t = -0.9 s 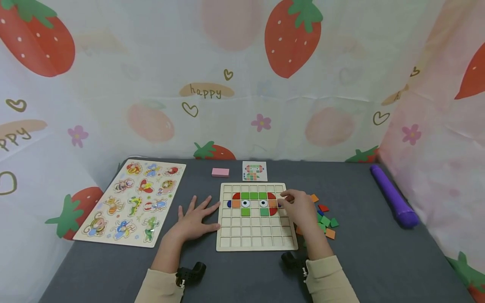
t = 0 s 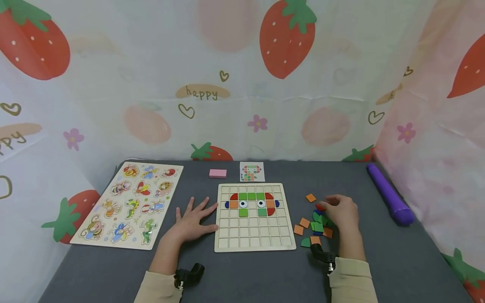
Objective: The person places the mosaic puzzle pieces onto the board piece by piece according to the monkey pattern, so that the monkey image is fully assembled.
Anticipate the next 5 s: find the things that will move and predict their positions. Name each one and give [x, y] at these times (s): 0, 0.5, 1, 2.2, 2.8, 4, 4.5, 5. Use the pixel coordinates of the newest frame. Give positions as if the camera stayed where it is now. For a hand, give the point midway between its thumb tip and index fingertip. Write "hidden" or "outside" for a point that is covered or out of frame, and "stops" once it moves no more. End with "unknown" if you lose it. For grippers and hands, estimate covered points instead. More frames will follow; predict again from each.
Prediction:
red quarter-circle tile: [321, 207] [320, 207] [312, 190] [250, 206] [236, 211] stops
right hand: [314, 197] [312, 204] [303, 189] [248, 201] [234, 204] [233, 208] [250, 205] [290, 205]

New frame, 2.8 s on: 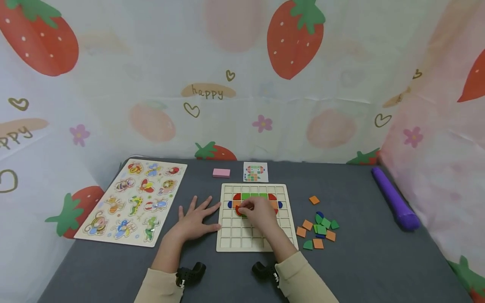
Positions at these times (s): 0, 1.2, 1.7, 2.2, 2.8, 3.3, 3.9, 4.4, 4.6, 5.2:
orange square tile: [314, 200] [314, 200] [314, 200] [314, 200] [314, 200] [314, 200] [289, 197] [256, 216] [249, 219] [247, 223]
right hand: [237, 204] [235, 208] [253, 206] [293, 207] [307, 208] [308, 198] [286, 195] [253, 209] [248, 212] [243, 215]

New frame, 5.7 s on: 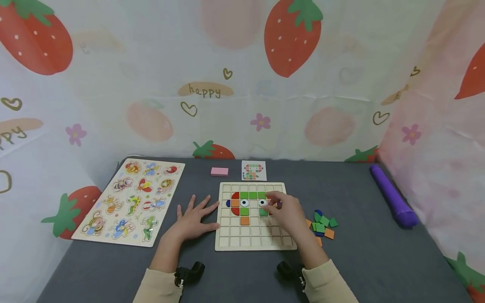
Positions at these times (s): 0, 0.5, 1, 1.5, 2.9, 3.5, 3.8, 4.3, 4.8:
orange square tile: [308, 222] [308, 222] [306, 223] [298, 209] [254, 221] stops
orange square tile: [300, 230] [300, 230] [300, 230] [300, 230] [300, 230] [300, 230] [300, 230] [300, 231] [281, 219]
right hand: [259, 198] [291, 206] [300, 219] [292, 207] [250, 214] [276, 210] [289, 219] [293, 225] [274, 214]

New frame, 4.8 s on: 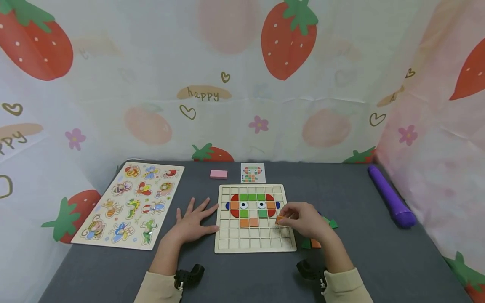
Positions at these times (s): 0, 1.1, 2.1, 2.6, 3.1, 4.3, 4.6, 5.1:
orange square tile: [280, 221] [255, 232] stops
orange square tile: [328, 235] [328, 235] [328, 235] [328, 235] [328, 235] [258, 239] [255, 242] [255, 243]
right hand: [273, 215] [248, 221] [292, 213] [316, 226] [319, 231] [256, 231] [252, 235] [254, 235]

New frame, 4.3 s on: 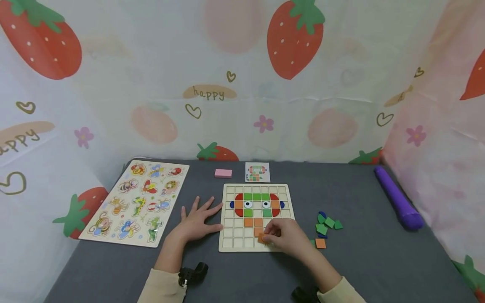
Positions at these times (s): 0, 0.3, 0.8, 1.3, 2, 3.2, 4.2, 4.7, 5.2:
green square tile: [330, 222] [330, 222] [330, 222] [330, 222] [330, 222] [320, 214] [267, 223] [249, 230] [248, 232]
right hand: [260, 231] [257, 234] [258, 234] [280, 222] [316, 214] [312, 214] [264, 217] [247, 223] [245, 225]

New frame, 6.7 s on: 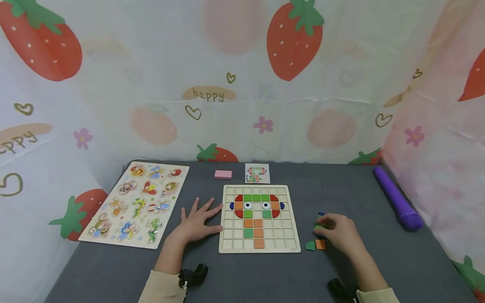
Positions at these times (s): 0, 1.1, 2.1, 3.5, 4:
green square tile: [321, 228] [291, 226] [250, 240] stops
right hand: [307, 222] [284, 223] [247, 233] [287, 216] [306, 213]

